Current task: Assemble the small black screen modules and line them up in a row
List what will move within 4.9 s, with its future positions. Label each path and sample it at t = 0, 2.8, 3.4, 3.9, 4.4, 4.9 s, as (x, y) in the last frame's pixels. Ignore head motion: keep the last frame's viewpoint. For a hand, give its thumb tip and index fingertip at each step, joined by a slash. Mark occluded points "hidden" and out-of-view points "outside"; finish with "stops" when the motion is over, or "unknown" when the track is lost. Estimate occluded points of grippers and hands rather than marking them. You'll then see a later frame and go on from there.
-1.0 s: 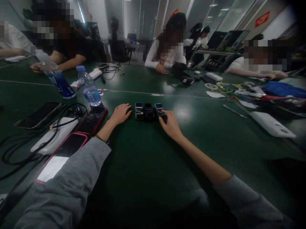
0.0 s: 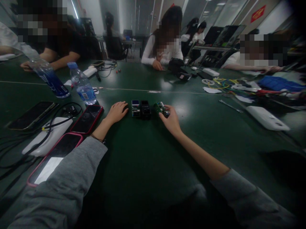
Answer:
green circuit board with screen: (161, 109) hidden hidden (215, 135) (137, 145) (139, 146)
black module casing: hidden hidden hidden (215, 137) (138, 146) (140, 147)

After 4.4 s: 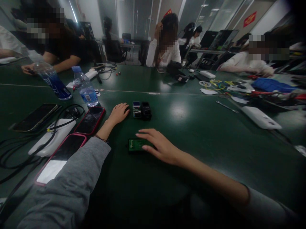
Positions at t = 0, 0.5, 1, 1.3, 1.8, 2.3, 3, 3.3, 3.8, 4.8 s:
black module casing: (146, 111) (146, 111) (148, 110) (149, 109) (151, 109) (155, 110) (206, 116) (205, 119) stops
right hand: (143, 143)/(136, 133) (143, 122)/(143, 110) (150, 115)/(150, 108) (152, 114)/(152, 108) (152, 112)/(154, 106) (158, 108)/(158, 107) (203, 119)/(212, 112) (200, 118)/(216, 111) (140, 122)/(138, 110) (142, 117)/(144, 114)

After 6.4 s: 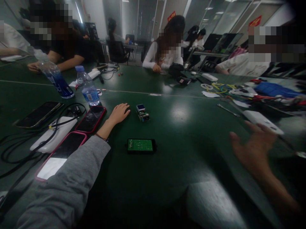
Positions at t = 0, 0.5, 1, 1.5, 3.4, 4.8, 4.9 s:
green circuit board with screen: (142, 113) (142, 113) (145, 111) (148, 111) hidden hidden (208, 128)
right hand: (220, 130)/(229, 115) (142, 122)/(141, 109) (147, 116)/(147, 108) (147, 115)/(150, 108) unknown

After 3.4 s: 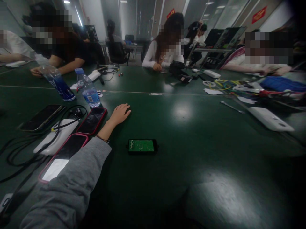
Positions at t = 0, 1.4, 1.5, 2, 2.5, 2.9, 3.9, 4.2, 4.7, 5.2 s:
green circuit board with screen: hidden hidden (211, 126) (143, 126) (139, 136) (145, 127) (151, 120) (151, 120) (153, 118) (173, 106)
black module casing: hidden hidden (210, 128) (142, 128) (138, 136) (144, 128) (151, 121) (150, 120) (152, 118) (173, 107)
green circuit board with screen: (142, 146) (142, 146) (142, 146) (142, 146) (143, 148) (146, 137) (149, 128) (148, 127) (150, 125) (167, 107)
black module casing: (143, 146) (143, 146) (143, 146) (143, 146) (144, 149) (147, 138) (150, 130) (148, 129) (150, 127) (167, 109)

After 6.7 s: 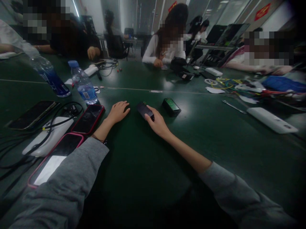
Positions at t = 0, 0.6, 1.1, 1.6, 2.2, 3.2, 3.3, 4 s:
black module casing: (172, 107) (172, 107) (172, 107) (172, 107) (172, 107) (167, 105) (167, 105) (164, 105)
right hand: (146, 115)/(146, 106) (144, 116)/(148, 107) (151, 109)/(152, 109) (148, 114)/(150, 103) (146, 112)/(146, 104) (165, 107)/(170, 102) (164, 107)/(170, 102) (167, 102)/(167, 104)

